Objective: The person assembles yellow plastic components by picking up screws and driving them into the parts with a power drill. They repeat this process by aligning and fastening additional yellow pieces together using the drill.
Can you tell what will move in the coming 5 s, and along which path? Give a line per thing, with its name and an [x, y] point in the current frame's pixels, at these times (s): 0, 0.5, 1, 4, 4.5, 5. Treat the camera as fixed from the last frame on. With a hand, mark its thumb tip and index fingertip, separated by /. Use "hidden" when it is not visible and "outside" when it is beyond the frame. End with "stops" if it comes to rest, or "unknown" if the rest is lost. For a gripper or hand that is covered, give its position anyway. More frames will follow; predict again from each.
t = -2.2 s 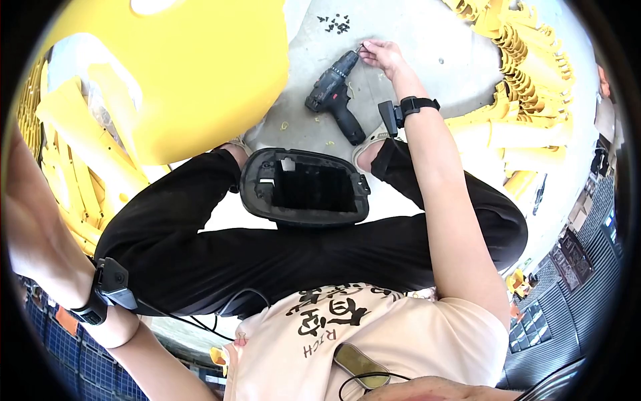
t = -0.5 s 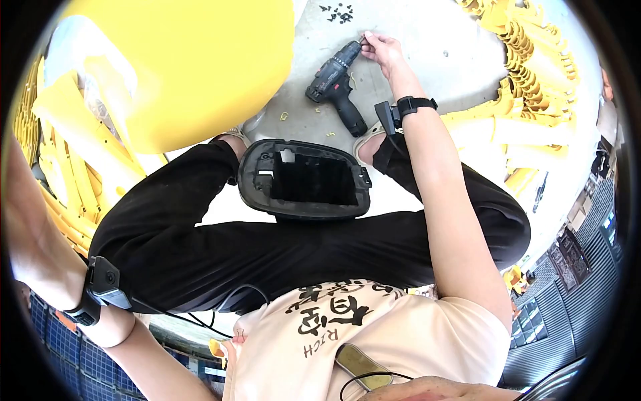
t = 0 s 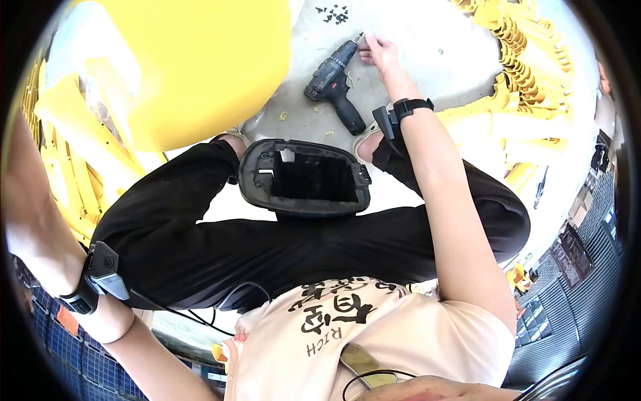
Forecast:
black cordless drill: [332, 82] [330, 81] [335, 68] hidden hidden hidden
assembled yellow plastic fairing: [195, 62] [145, 80] hidden hidden hidden hidden
small black screw: [363, 34] [362, 35] [373, 26] hidden hidden hidden
right hand: [363, 33]/[362, 38] [335, 83]/[351, 80] [335, 93]/[354, 70] unknown

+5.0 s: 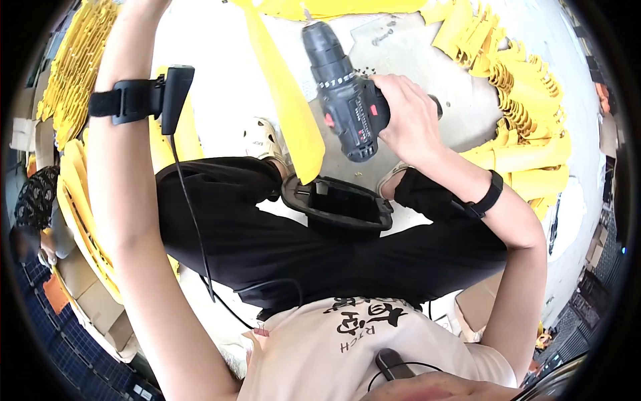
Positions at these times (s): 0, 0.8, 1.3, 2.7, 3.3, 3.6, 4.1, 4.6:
assembled yellow plastic fairing: hidden outside outside [78, 280] [71, 225] [70, 228] hidden hidden

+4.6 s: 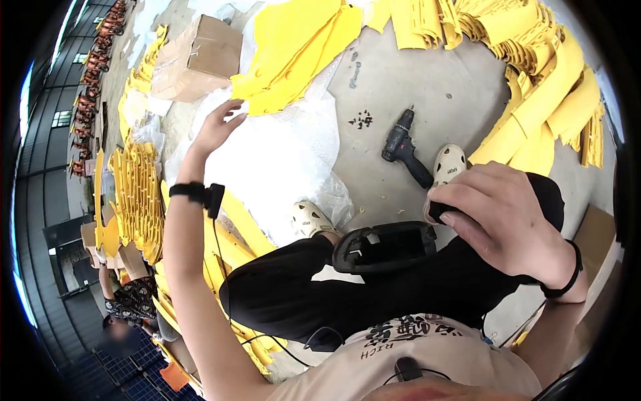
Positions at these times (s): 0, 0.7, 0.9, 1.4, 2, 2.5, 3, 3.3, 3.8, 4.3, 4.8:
yellow plastic panel with hole: [285, 50] [281, 43] [284, 40] [257, 17] [253, 208] [311, 230] [320, 211] [382, 173] [366, 164] [295, 197] [326, 191]
curved yellow plastic strip: hidden hidden hidden hidden hidden [587, 155] [587, 155] [546, 107] [549, 86] [548, 84] outside
left hand: [241, 115]/[239, 101] [274, 80]/[266, 77] [269, 75]/[264, 73] [196, 19]/[193, 26] [243, 156]/[224, 151] [140, 185]/[183, 145] [149, 195]/[190, 143] [209, 185]/[245, 129] [217, 181]/[251, 132] [266, 200]/[264, 158] [288, 165]/[287, 112]
right hand: [460, 215]/[450, 192] [446, 178]/[430, 149] [445, 179]/[433, 154] [459, 201]/[448, 174] [377, 198]/[366, 136] [359, 230]/[364, 208] [559, 79]/[556, 70] [536, 105]/[549, 115] [541, 95]/[550, 104] [557, 86]/[556, 86] unknown

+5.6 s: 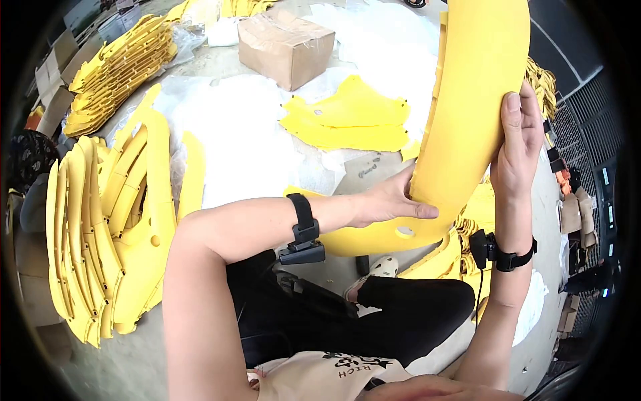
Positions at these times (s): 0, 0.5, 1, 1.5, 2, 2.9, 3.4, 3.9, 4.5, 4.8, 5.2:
yellow plastic panel with hole: [376, 235] [374, 236] [389, 230] [407, 227] [416, 227] [413, 221] [412, 221] [388, 205] [365, 189] [353, 186] [343, 192]
curved yellow plastic strip: [476, 90] [490, 46] [449, 126] [436, 104] [441, 130] [447, 157] [450, 140] [388, 105] [310, 75] [307, 65] [288, 75]
left hand: [436, 207]/[436, 174] [433, 206]/[437, 189] [426, 197]/[429, 183] [421, 200]/[424, 185] [416, 196]/[415, 182] [410, 142]/[410, 144] [407, 147]/[414, 146] unknown
right hand: [515, 94]/[501, 73] [493, 144]/[489, 108] [461, 190]/[458, 178] [459, 191]/[450, 182] [468, 179]/[449, 179] [456, 171]/[446, 157] [453, 171]/[440, 179] unknown

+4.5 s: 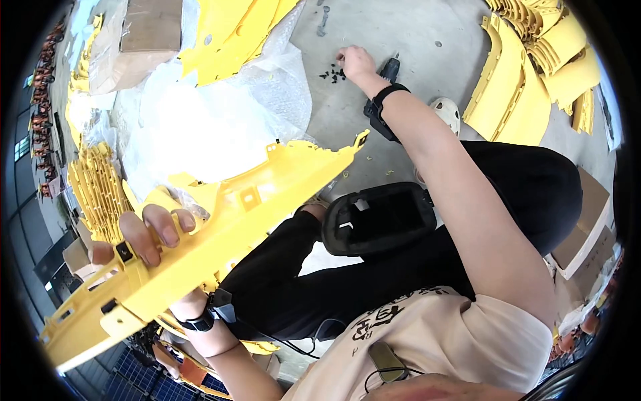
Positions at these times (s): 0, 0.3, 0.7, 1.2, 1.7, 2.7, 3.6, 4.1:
black cordless drill: [390, 70] [390, 70] [390, 70] [390, 70] [390, 70] [384, 92] hidden [559, 188]
yellow plastic panel with hole: [240, 216] [235, 208] [245, 204] [237, 193] [239, 191] [207, 247] [195, 281] [202, 245]
curved yellow plastic strip: [85, 326] [74, 298] [91, 291] [94, 283] [98, 280] [75, 275] [86, 308] [97, 348]
small black screw: hidden hidden [402, 43] [399, 52] [398, 52] [399, 52] [321, 73] [101, 220]
left hand: [140, 339]/[95, 249] [119, 305]/[100, 239] [119, 323]/[109, 241] [102, 299]/[101, 223] [109, 318]/[115, 229] [129, 290]/[121, 211] [131, 302]/[94, 243] [152, 313]/[111, 256]
right hand: [342, 61]/[340, 57] [334, 58]/[330, 58] [401, 39]/[401, 36] [399, 46]/[396, 43] [395, 45]/[393, 43] [385, 116]/[399, 92] unknown

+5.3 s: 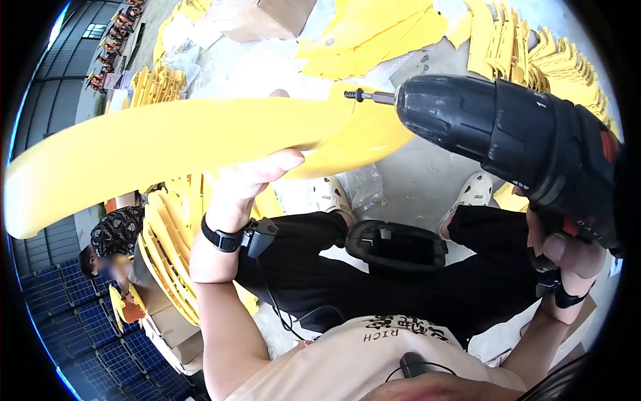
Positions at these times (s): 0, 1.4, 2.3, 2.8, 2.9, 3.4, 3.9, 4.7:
black cordless drill: [536, 145] [581, 205] [484, 269] [513, 166] [465, 145] [420, 156] [410, 176] [410, 176]
yellow plastic panel with hole: [361, 140] [324, 191] [315, 187] [272, 170] [273, 167] [306, 135] [310, 134] [316, 154]
curved yellow plastic strip: [155, 145] [286, 123] [256, 121] [248, 98] [244, 94] [121, 130] [136, 124] [229, 96]
small black screw: [353, 95] [454, 102] [400, 98] [434, 57] [431, 80] [433, 118] [412, 140] [412, 140]
left hand: [292, 159]/[288, 114] [310, 183]/[306, 119] [300, 178]/[296, 106] [208, 87]/[217, 52] [204, 89]/[215, 52] [203, 96]/[182, 75] [174, 109]/[171, 94] [167, 151]/[166, 133]
right hand: [542, 251]/[533, 211] [574, 237]/[584, 179] [533, 239]/[559, 187] [530, 191]/[525, 152] [493, 176]/[486, 135] [430, 176]/[436, 158] [427, 177]/[428, 163] [429, 109]/[427, 109]

